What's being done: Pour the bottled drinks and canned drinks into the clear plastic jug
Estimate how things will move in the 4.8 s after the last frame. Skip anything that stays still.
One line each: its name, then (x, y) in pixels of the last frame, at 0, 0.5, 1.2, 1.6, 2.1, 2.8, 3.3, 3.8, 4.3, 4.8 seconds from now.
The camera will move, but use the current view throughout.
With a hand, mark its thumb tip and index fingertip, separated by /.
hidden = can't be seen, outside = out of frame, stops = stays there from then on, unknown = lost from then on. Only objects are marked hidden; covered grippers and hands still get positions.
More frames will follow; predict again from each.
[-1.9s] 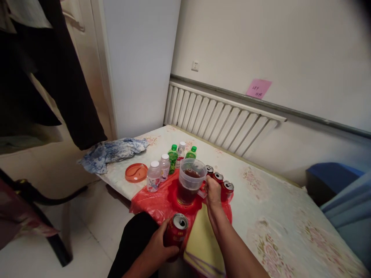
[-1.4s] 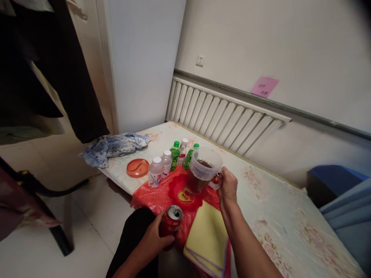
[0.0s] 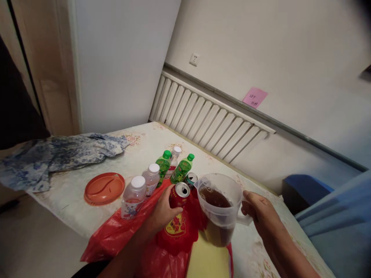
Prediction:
clear plastic jug: (220, 211) (223, 217) (220, 218) stops
right hand: (242, 191)/(249, 209) (244, 193)/(254, 214) (238, 191)/(252, 210) (235, 191)/(249, 208) (232, 190)/(246, 206) stops

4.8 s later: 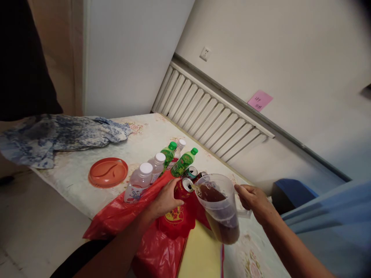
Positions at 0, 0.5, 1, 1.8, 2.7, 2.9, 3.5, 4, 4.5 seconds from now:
clear plastic jug: (219, 208) (218, 209) (218, 209) (216, 210) (218, 205) (218, 201) (197, 196) stops
red drink can: (184, 188) (184, 189) (184, 189) (184, 189) (182, 188) (180, 185) (174, 178) (175, 179) (174, 183)
left hand: (181, 201)/(182, 178) (180, 201)/(182, 178) (180, 201)/(182, 178) (180, 201)/(182, 179) (179, 198)/(179, 178) (179, 195)/(178, 176) (174, 187)/(171, 168) (174, 188)/(171, 169) (172, 193)/(170, 172)
right hand: (233, 184)/(246, 198) (232, 184)/(245, 198) (232, 185)/(246, 199) (232, 186)/(245, 201) (245, 189)/(254, 207) (248, 190)/(256, 208) (225, 193)/(228, 207) (221, 197)/(224, 210) (222, 197)/(226, 210)

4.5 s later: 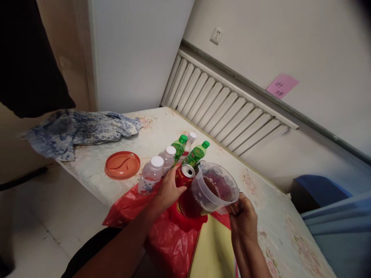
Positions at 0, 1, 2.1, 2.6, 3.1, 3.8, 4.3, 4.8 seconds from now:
clear plastic jug: (209, 192) (209, 188) (201, 187) stops
red drink can: (185, 176) (186, 202) outside outside outside (271, 261) (261, 220) (257, 216)
left hand: (183, 186)/(181, 165) (183, 219)/(184, 189) outside/(232, 260) outside/(247, 277) outside (224, 250)/(225, 233) (223, 249)/(224, 234) (221, 247)/(224, 235)
right hand: (237, 193)/(242, 206) (231, 193)/(234, 207) outside/(240, 263) outside outside (271, 263)/(275, 247) (260, 218)/(266, 212) unknown

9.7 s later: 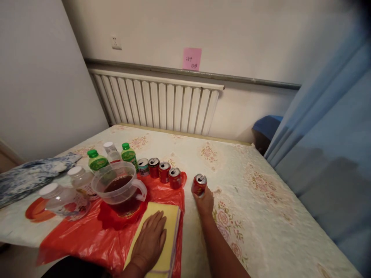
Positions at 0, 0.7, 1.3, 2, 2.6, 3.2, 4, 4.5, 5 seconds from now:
red drink can: (174, 178) (174, 178) (174, 178) (174, 178) (175, 179) (178, 185) (155, 252) (145, 260) (145, 261)
left hand: (163, 229)/(166, 218) (162, 230)/(166, 218) (161, 230)/(166, 219) (161, 230)/(165, 219) (160, 231)/(165, 219) (162, 233)/(166, 221) (135, 245)/(150, 249) (129, 249)/(143, 248) (130, 250)/(141, 250)

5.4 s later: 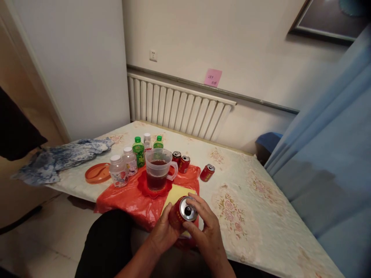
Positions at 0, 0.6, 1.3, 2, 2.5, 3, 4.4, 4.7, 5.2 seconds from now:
clear plastic jug: (158, 170) (158, 170) (158, 170) (158, 170) (158, 170) (158, 170) (157, 170) (156, 170) (162, 159)
red drink can: (183, 213) (181, 217) (191, 222) (187, 219) (187, 218) (187, 219) (151, 218) (144, 219) (138, 213)
left hand: (174, 202)/(183, 201) (173, 203)/(183, 205) (174, 201)/(188, 204) (177, 203)/(188, 204) (177, 204)/(188, 204) (177, 205)/(187, 204) (147, 222)/(151, 199) (139, 223)/(143, 201) (136, 218)/(133, 200)
right hand: (186, 221)/(186, 202) (178, 229)/(183, 200) (181, 234)/(192, 200) (185, 231)/(187, 198) (185, 230)/(188, 198) (187, 231)/(188, 198) (172, 162)/(171, 172) (169, 160)/(171, 168) (177, 148)/(178, 156)

